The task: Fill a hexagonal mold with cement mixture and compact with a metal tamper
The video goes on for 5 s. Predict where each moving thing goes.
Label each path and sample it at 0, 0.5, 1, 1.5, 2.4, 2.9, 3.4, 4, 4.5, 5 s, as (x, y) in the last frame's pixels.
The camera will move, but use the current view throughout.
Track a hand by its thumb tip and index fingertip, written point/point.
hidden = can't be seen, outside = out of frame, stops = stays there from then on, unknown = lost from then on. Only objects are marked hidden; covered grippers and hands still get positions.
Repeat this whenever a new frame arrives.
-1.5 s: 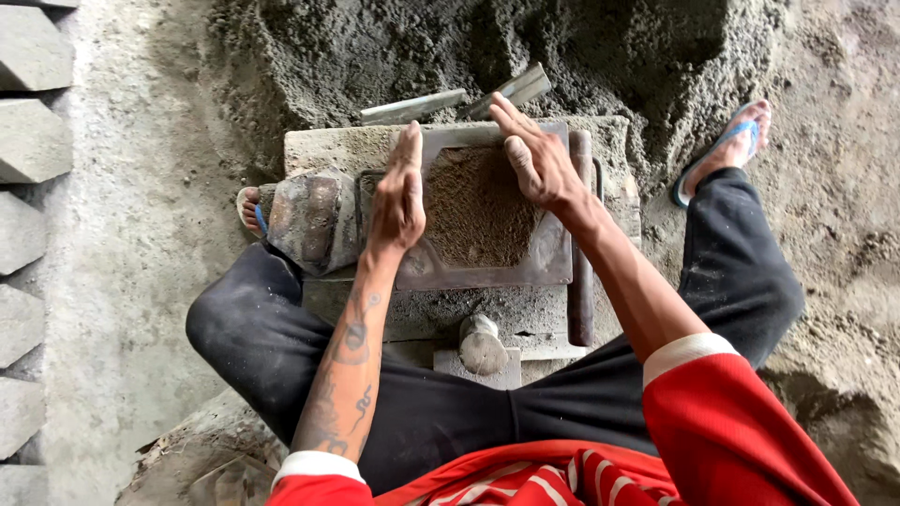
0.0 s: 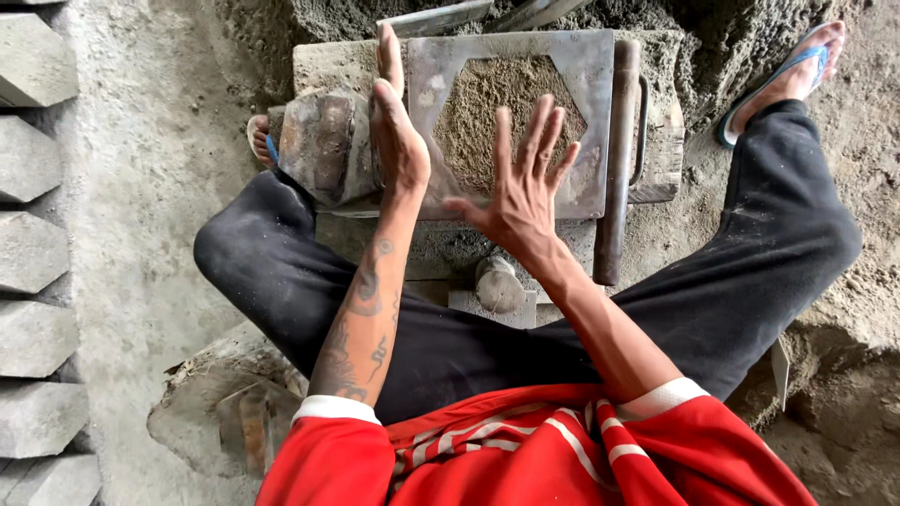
hexagonal metal tamper with handle: (326, 146) (326, 146) (326, 146) (326, 146) (326, 146) (326, 146) (326, 146) (309, 142) (326, 140) (282, 120)
left hand: (372, 89)/(381, 32) (430, 108)/(400, 54) (419, 113)/(392, 58) (324, 151)/(288, 103) (451, 69)/(440, 20) (441, 90)/(447, 48) (458, 125)/(448, 74) (330, 103)/(324, 108) (333, 165)/(316, 151) (295, 141)/(253, 117)
right hand: (449, 186)/(527, 104) (604, 118)/(631, 53) (583, 116)/(596, 55) (454, 122)/(514, 60) (579, 51)/outside (542, 64)/(506, 24) (586, 104)/(565, 60) (426, 48)/(408, 24) (356, 120)/(331, 115) (316, 105)/(282, 87)

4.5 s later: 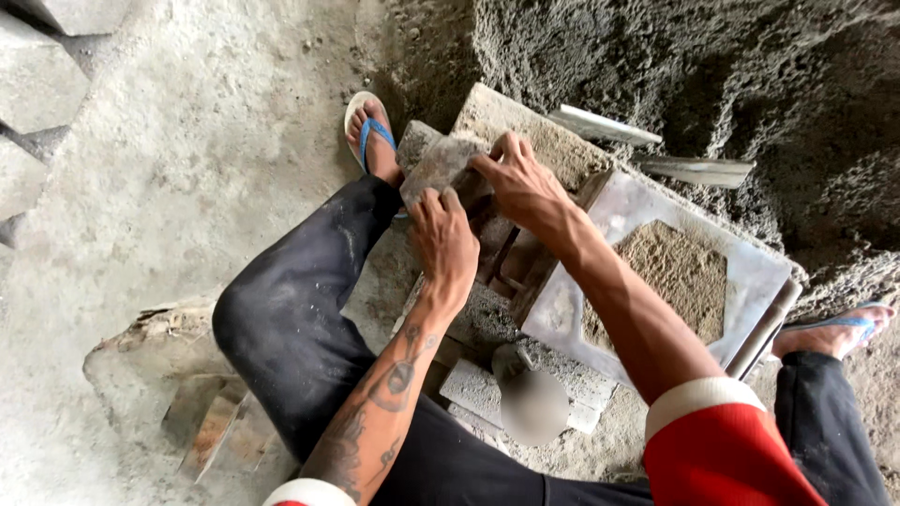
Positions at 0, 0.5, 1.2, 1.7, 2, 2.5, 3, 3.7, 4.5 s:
hexagonal metal tamper with handle: (453, 183) (443, 161) (672, 307) (673, 310) (674, 309) (663, 304) stops
long brown striking rod: (752, 344) (752, 344) (752, 344) (752, 344) (752, 344) (752, 344) (729, 377) (695, 367) (843, 390)
left hand: (455, 218)/(446, 196) (455, 198)/(433, 156) (653, 322)/(684, 298) (652, 319)/(681, 297) (646, 312)/(677, 292) (637, 288)/(665, 285) (630, 326)/(647, 245) (619, 314)/(637, 234) (595, 316)/(631, 238)
right hand: (501, 189)/(480, 170) (493, 174)/(475, 142) (673, 347)/(724, 319) (675, 341)/(722, 317) (672, 342)/(717, 316) (666, 327)/(697, 304) (734, 393)/(694, 403) (722, 379)/(667, 394) (803, 473)/(712, 491)

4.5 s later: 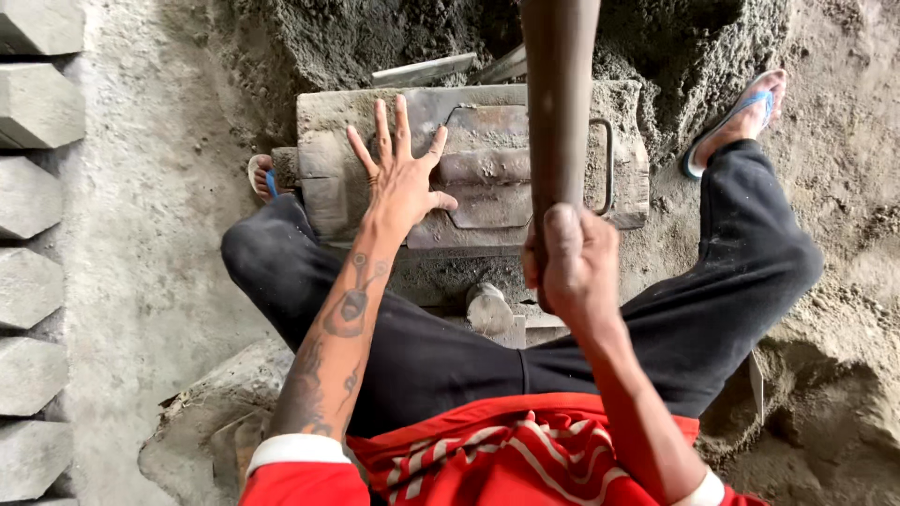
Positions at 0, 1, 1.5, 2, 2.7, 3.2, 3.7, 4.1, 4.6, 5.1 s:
long brown striking rod: (560, 126) (524, 199) (499, 215) (533, 211) (549, 271) (521, 147) (524, 210) (540, 208) (500, 161) (527, 205)
right hand: (550, 196)/(526, 253) (524, 192)/(516, 238) (506, 235)/(502, 280) (538, 219)/(524, 272) (554, 289)/(560, 336) (523, 192)/(509, 240) (525, 224)/(517, 270) (542, 220)/(535, 263) (503, 203)/(497, 244) (531, 217)/(520, 264)

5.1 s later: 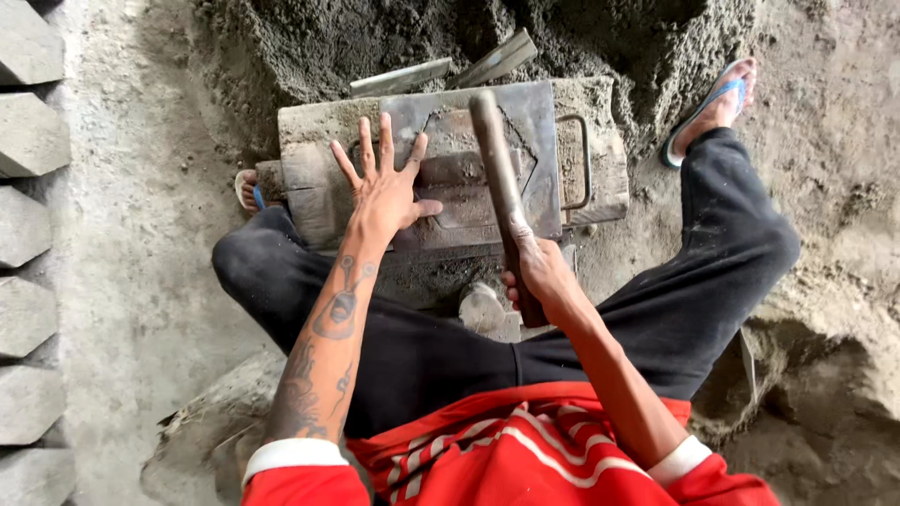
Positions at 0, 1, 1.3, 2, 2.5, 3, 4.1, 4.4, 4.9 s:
square metal mold with hexagonal cavity and side handles: (470, 166) (470, 166) (470, 166) (468, 160) (477, 170) (476, 195) (488, 300) (489, 292) (484, 291)
hexagonal metal tamper with handle: (470, 169) (470, 169) (470, 169) (470, 162) (477, 169) (477, 196) (495, 318) stops
long brown striking rod: (508, 205) (640, 183) (628, 158) (626, 165) stops
left hand: (446, 204)/(424, 131) (585, 133)/(579, 112) (589, 133)/(582, 125) (358, 150)/(345, 136) (350, 151)/(366, 182) (348, 200)/(339, 211) (393, 280)/(409, 312) (407, 275)/(407, 290) (414, 267)/(403, 280)
right hand: (512, 217)/(505, 264) (651, 185)/(620, 219) (623, 184)/(612, 222) (570, 120)/(569, 101) (578, 115)/(567, 112) (577, 129)/(568, 131) (558, 260)/(553, 273) (554, 255)/(553, 265) (538, 259)/(540, 260)

